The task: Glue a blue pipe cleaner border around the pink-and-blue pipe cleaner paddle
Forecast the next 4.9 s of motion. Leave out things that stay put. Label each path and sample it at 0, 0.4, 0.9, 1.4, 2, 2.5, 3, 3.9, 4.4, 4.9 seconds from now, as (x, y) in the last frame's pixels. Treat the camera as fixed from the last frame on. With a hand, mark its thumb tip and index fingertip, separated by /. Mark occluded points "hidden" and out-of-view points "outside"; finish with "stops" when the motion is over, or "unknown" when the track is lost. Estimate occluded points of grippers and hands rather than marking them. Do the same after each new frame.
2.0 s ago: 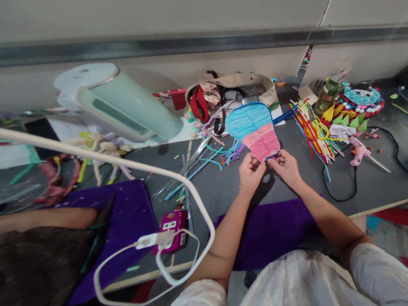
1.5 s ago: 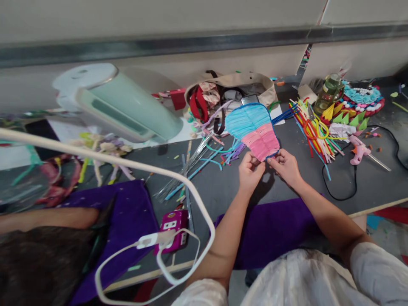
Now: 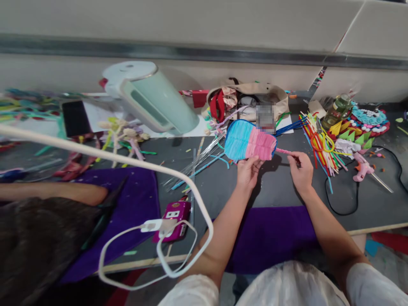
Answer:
pink-and-blue pipe cleaner paddle: (250, 142) (251, 141) (263, 141) (267, 139) (277, 140) (262, 139) (286, 144) (286, 156) (279, 172) (276, 177)
left hand: (260, 156)/(255, 156) (263, 155)/(259, 154) (272, 158)/(266, 154) (252, 153)/(253, 148) (252, 155)/(251, 145) (251, 150)/(246, 150) (282, 167)/(272, 162) (272, 161)/(276, 159) (269, 159)/(266, 160) (267, 156)/(265, 159)
right hand: (291, 156)/(289, 155) (300, 151)/(299, 148) (295, 154)/(292, 153) (297, 154)/(294, 154) (300, 153)/(298, 151) (305, 148)/(304, 148) (289, 155)/(289, 156) (297, 158)/(294, 156) (288, 165)/(286, 165) (284, 173)/(286, 172)

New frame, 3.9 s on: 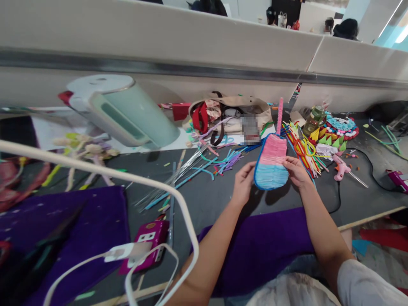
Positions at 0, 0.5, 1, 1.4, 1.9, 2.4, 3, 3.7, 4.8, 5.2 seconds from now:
pink-and-blue pipe cleaner paddle: (272, 162) (266, 178) (263, 183) (262, 191) (262, 190) (264, 189) (268, 184) (264, 186) (261, 191) (260, 192)
dark blue pipe cleaner: hidden hidden hidden hidden hidden hidden hidden (299, 142) (294, 173) (294, 173)
left hand: (258, 168)/(262, 166) (255, 166)/(252, 168) (252, 164)/(251, 168) (252, 167)/(250, 170) (253, 167)/(253, 167) (254, 170)/(249, 163) (254, 168)/(251, 162) (249, 173)/(255, 165) (257, 175)/(261, 173) (258, 172)/(261, 173)
right hand: (282, 163)/(279, 162) (274, 171)/(272, 171) (271, 179)/(273, 178) (269, 184)/(270, 183) (268, 183)/(269, 182) (275, 164)/(274, 166) (257, 147)/(256, 148) (277, 139)/(272, 140) (283, 173)/(269, 172) (281, 173)/(268, 173)

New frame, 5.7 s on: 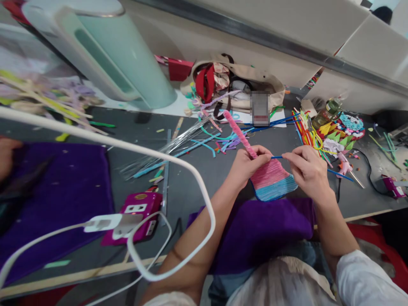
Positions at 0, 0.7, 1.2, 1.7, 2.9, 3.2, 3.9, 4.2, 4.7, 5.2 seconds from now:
dark blue pipe cleaner: (310, 164) (308, 167) (293, 177) (292, 174) (301, 176) (297, 180) (293, 175) stops
right hand: (293, 161)/(281, 157) (289, 163)/(275, 160) (284, 166)/(272, 161) (286, 164)/(274, 160) (284, 163)/(272, 160) (283, 165)/(271, 162) (282, 166)/(276, 168) stops

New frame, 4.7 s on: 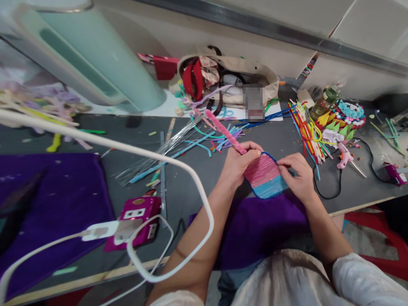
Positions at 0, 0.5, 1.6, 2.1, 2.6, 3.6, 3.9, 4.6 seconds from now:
pink-and-blue pipe cleaner paddle: (265, 176) (264, 176) (263, 172) (262, 167) (275, 165) (277, 161) (279, 162) (280, 173)
dark blue pipe cleaner: (291, 171) (290, 171) (291, 166) (293, 162) (302, 160) (304, 149) (305, 151) (307, 175)
left hand: (262, 154)/(262, 155) (262, 154)/(262, 155) (255, 150)/(253, 150) (251, 140)/(248, 141) unknown
right hand: (281, 164)/(275, 167) (281, 163)/(273, 166) (285, 167)/(272, 162) (279, 158)/(270, 155) (283, 152)/(280, 151) (293, 146)/(287, 140) (292, 147)/(287, 141) (286, 153)/(283, 148)

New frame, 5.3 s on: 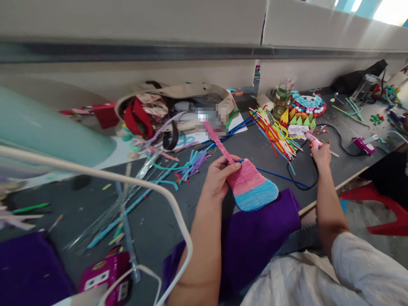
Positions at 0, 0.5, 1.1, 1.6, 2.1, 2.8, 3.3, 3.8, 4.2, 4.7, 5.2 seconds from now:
pink-and-blue pipe cleaner paddle: (250, 184) (249, 185) (243, 186) (243, 188) (243, 188) (243, 188) (243, 187) (243, 187) (243, 187) (242, 186) (240, 183)
pink hot glue gun: (316, 143) (330, 129) (304, 155) (283, 163) (279, 164) (278, 166) (276, 167) (274, 168) (273, 169) (271, 170) (303, 150)
left hand: (243, 166)/(238, 161) (244, 165)/(239, 161) (243, 170)/(240, 167) (245, 171)/(243, 167) (245, 172)/(243, 167) (245, 172)/(243, 167) (246, 172)/(244, 167) (245, 170)/(242, 166) (244, 170)/(241, 166) (243, 169)/(240, 165) (233, 163)/(229, 159)
right hand: (312, 149)/(320, 147) (321, 134)/(323, 134) (291, 166)/(290, 158) (283, 174)/(284, 173) (282, 174)/(283, 174) (283, 175)/(285, 176) (284, 176)/(285, 176) (284, 175)/(288, 178) (284, 177)/(285, 176) (283, 176)/(286, 175) (303, 152)/(308, 152)

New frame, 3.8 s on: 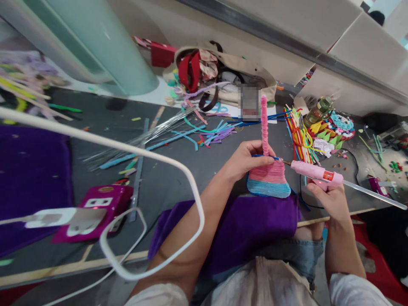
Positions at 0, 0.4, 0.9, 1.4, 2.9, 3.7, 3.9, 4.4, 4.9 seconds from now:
pink-and-blue pipe cleaner paddle: (268, 177) (268, 177) (268, 176) (266, 172) (262, 172) (260, 174) (259, 174) (259, 171) (258, 170)
dark blue pipe cleaner: (295, 192) (295, 192) (295, 192) (295, 192) (295, 192) (287, 172) (314, 143) (310, 146) (299, 149)
pink hot glue gun: (317, 173) (318, 174) (317, 173) (336, 167) hidden (328, 153) stops
left hand: (277, 162)/(273, 157) (277, 162)/(273, 157) (277, 161)/(272, 155) (269, 151)/(263, 146) (262, 149)/(257, 145) (262, 151)/(258, 148) (262, 150)/(257, 148) (266, 154)/(262, 151) (265, 151)/(262, 147)
right hand: (307, 184)/(308, 187) (307, 185)/(306, 184) (306, 184)/(305, 184) (326, 169)/(327, 170) unknown

